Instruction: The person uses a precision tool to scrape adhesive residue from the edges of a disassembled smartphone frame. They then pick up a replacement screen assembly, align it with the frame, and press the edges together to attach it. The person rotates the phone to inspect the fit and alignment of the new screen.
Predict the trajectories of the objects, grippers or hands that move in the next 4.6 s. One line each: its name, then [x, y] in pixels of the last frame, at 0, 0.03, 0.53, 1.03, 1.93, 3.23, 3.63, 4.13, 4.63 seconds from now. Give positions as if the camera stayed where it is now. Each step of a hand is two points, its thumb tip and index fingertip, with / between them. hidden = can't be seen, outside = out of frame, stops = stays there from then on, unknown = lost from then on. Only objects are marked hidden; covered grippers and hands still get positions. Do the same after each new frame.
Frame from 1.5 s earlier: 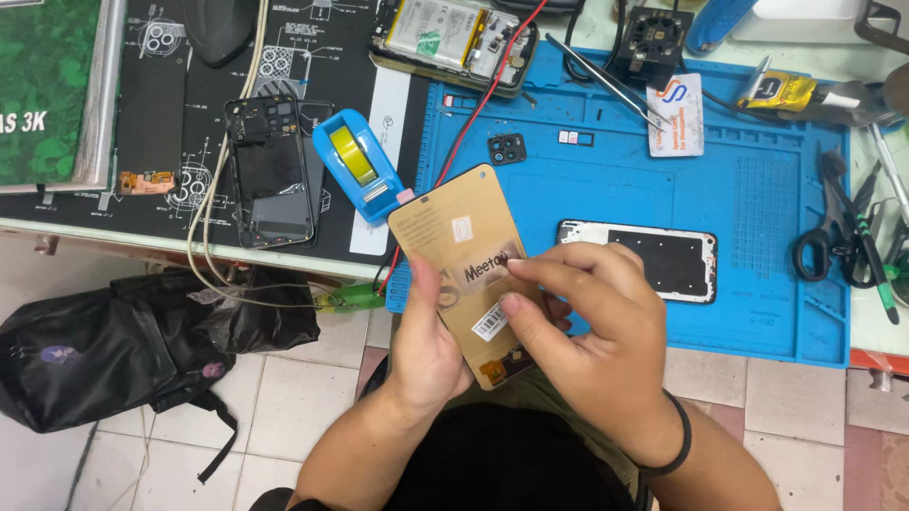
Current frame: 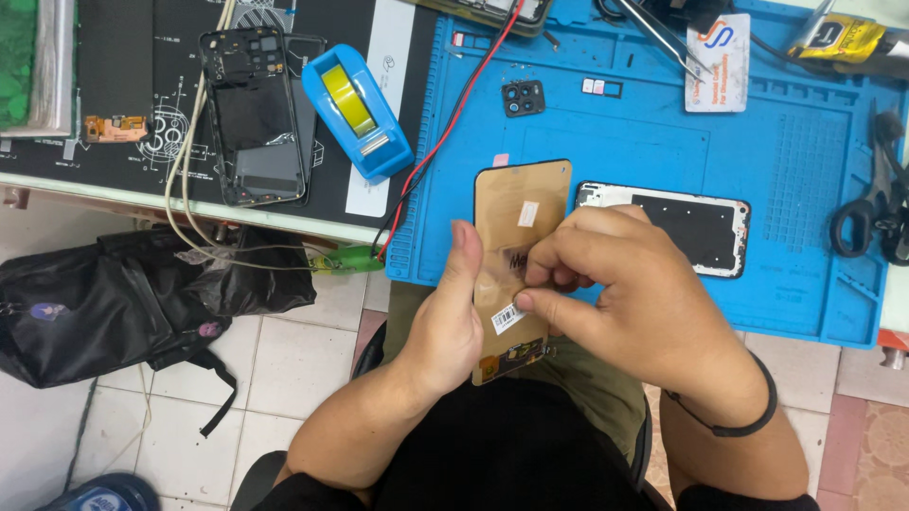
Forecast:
replacement screen with gold backing: [517, 267] [517, 267] [507, 262] [518, 269] [450, 307] [619, 412] [743, 381] [716, 349] [711, 355]
smartphone frame with battery: [665, 230] [665, 230] [665, 230] [665, 230] [665, 230] [665, 230] [665, 230] [612, 231] [606, 227]
clear protective film: [514, 270] [514, 270] [504, 266] [523, 269] hidden outside stops
left hand: [454, 227]/[537, 217] [452, 225]/[533, 213] [433, 212]/[521, 201] [450, 221]/[521, 202] [418, 276]/[489, 272] [617, 420]/[627, 364] [672, 199]/[624, 184] [690, 143]/[623, 166] [607, 174]/[620, 185]
right hand: [525, 307]/[545, 282] [524, 306]/[543, 284] [511, 326]/[511, 299] [524, 321]/[528, 302] unknown

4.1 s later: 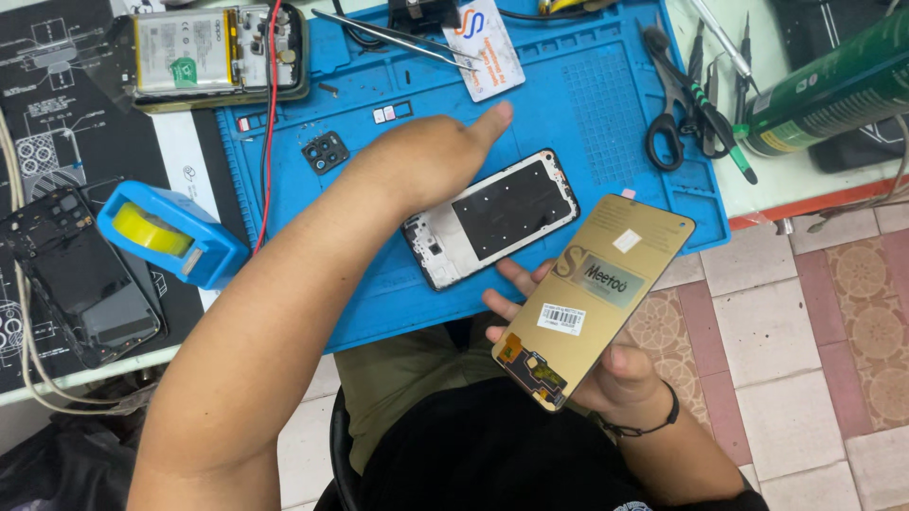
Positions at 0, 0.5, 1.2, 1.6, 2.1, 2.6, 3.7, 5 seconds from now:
replacement screen with gold backing: [594, 298] [594, 304] [574, 283] [589, 216] [585, 185] [567, 207] [484, 227] [434, 260]
smartphone frame with battery: [491, 219] [472, 222] [374, 251] [364, 257] [420, 382] [437, 358] [373, 264] [397, 272]
left hand: [506, 121]/[475, 157] [437, 182]/[464, 182] [350, 287]/[342, 184] [358, 314]/[342, 204] [416, 471]/[426, 298] [422, 444]/[438, 294] [394, 349]/[343, 222] [422, 359]/[370, 230]
right hand: [616, 358]/[538, 265] [641, 359]/[532, 265] [615, 351]/[529, 255] [654, 270]/[546, 207] [568, 260]/[581, 172] [527, 299]/[584, 187] [479, 350]/[502, 201] [455, 373]/[450, 239]

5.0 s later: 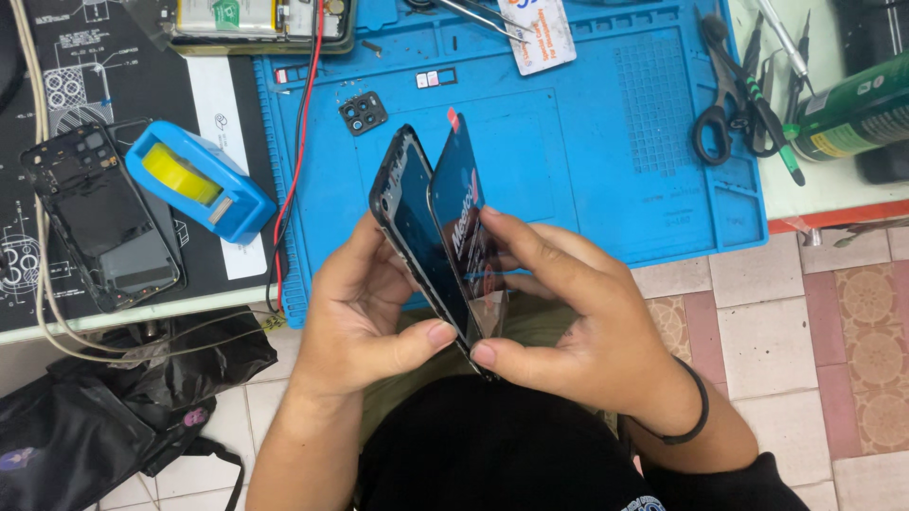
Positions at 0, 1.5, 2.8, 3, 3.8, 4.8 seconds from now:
replacement screen with gold backing: [469, 234] [464, 247] [466, 295] [466, 299] [465, 300] [406, 213]
smartphone frame with battery: [426, 244] [450, 260] [449, 307] [449, 310] [450, 311] [399, 226]
left hand: [447, 333]/[405, 197] [464, 333]/[438, 206] [463, 375]/[465, 262] [461, 378]/[467, 267] [461, 380]/[472, 275] [374, 224]/[354, 148]
right hand: [479, 351]/[488, 213] [491, 352]/[485, 237] [487, 383]/[483, 275] [487, 383]/[481, 278] [484, 388]/[485, 283] [465, 320]/[486, 262]

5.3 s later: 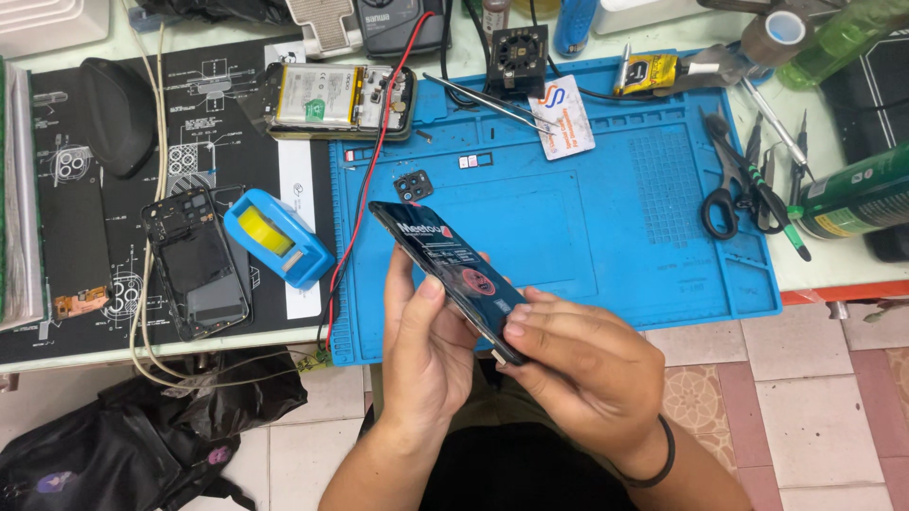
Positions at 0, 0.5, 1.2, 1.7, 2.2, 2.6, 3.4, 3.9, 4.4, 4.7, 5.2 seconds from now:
replacement screen with gold backing: [454, 273] [452, 275] [462, 279] [488, 287] [524, 332] [534, 342] [538, 343] [539, 345] [546, 357] stops
smartphone frame with battery: [447, 284] [448, 283] [458, 286] [478, 296] [518, 343] [525, 351] [529, 351] [534, 353] [543, 363] stops
left hand: [427, 281]/[423, 227] [394, 268]/[450, 235] [407, 270]/[456, 249] [464, 300]/[436, 238] [516, 367]/[490, 270] [520, 378]/[503, 279] [525, 399]/[504, 295] [534, 401]/[510, 296] [544, 416]/[519, 308] [536, 407]/[508, 298] [541, 409]/[518, 300]
right hand: [498, 362]/[518, 325] [500, 344]/[520, 314] [504, 345]/[515, 313] [533, 399]/[521, 334] [540, 359]/[515, 298] [543, 373]/[524, 310] [547, 387]/[532, 315] [558, 371]/[537, 293] [563, 371]/[543, 288] [555, 369]/[529, 289] [558, 365]/[536, 284]

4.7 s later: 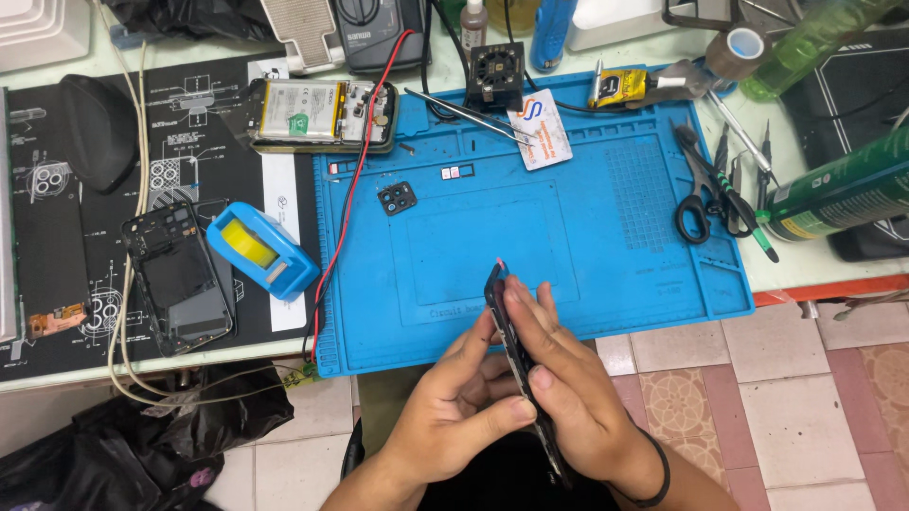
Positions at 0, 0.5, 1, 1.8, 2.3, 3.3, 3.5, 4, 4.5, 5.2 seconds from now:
replacement screen with gold backing: [523, 362] [529, 363] [528, 360] [457, 294] [537, 304] [464, 310] [452, 304] [445, 302] [466, 324] [408, 362]
smartphone frame with battery: [520, 368] [525, 367] [526, 365] [450, 302] [537, 308] [461, 320] [447, 318] [441, 315] [463, 332] [408, 375]
left hand: [523, 413]/[493, 306] [528, 415]/[503, 307] [527, 409]/[496, 301] [441, 305]/[393, 243] [477, 334]/[472, 280] [450, 321]/[453, 271] [445, 325]/[465, 275] [434, 321]/[468, 267] [437, 335]/[452, 292] [404, 397]/[411, 351]
right hand: [540, 374]/[513, 296] [544, 370]/[519, 291] [543, 365]/[515, 291] [511, 368]/[522, 327] [528, 318]/[533, 286] [495, 347]/[512, 314] [488, 346]/[508, 320] [489, 354]/[511, 328] [487, 369]/[510, 334] [454, 390]/[483, 364]

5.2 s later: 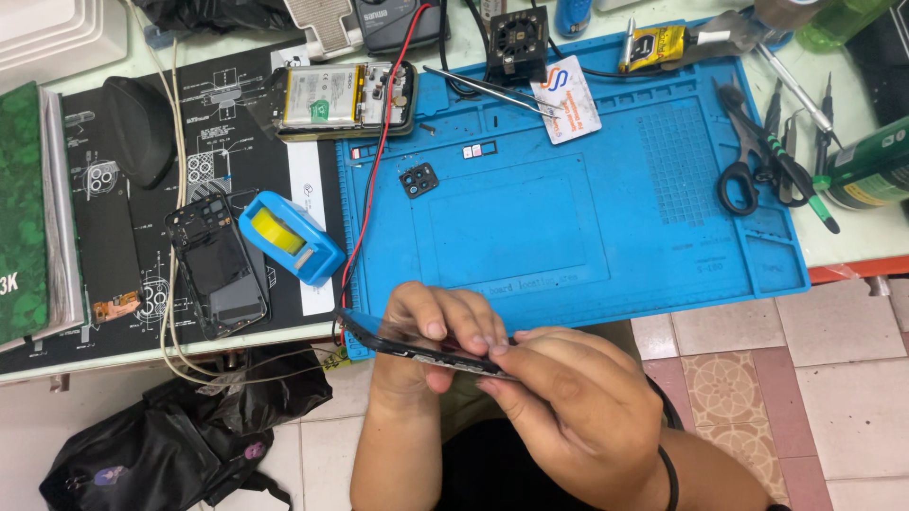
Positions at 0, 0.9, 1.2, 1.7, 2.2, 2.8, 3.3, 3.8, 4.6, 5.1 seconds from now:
replacement screen with gold backing: [433, 345] [421, 357] [472, 308] hidden hidden hidden [573, 383] hidden hidden hidden
smartphone frame with battery: [433, 358] [421, 373] [458, 316] [493, 307] [548, 332] [553, 358] [574, 390] [565, 379] [474, 290] [446, 261]
left hand: [430, 380]/[436, 334] [397, 388]/[399, 338] [460, 327]/[452, 285] [492, 301]/[475, 272] [545, 329]/[531, 308] [549, 347]/[535, 325] [546, 410]/[532, 380] [562, 387]/[554, 367] [429, 390]/[489, 298] [468, 297]/[492, 255]
right hand: [480, 373]/[508, 347] [489, 388]/[518, 364] [501, 352]/[519, 326] [537, 321]/[540, 293] [581, 316]/[581, 292] [585, 334]/[581, 298] [591, 418]/[603, 381] [595, 361]/[597, 303] [597, 314]/[588, 286] [614, 348]/[610, 316]

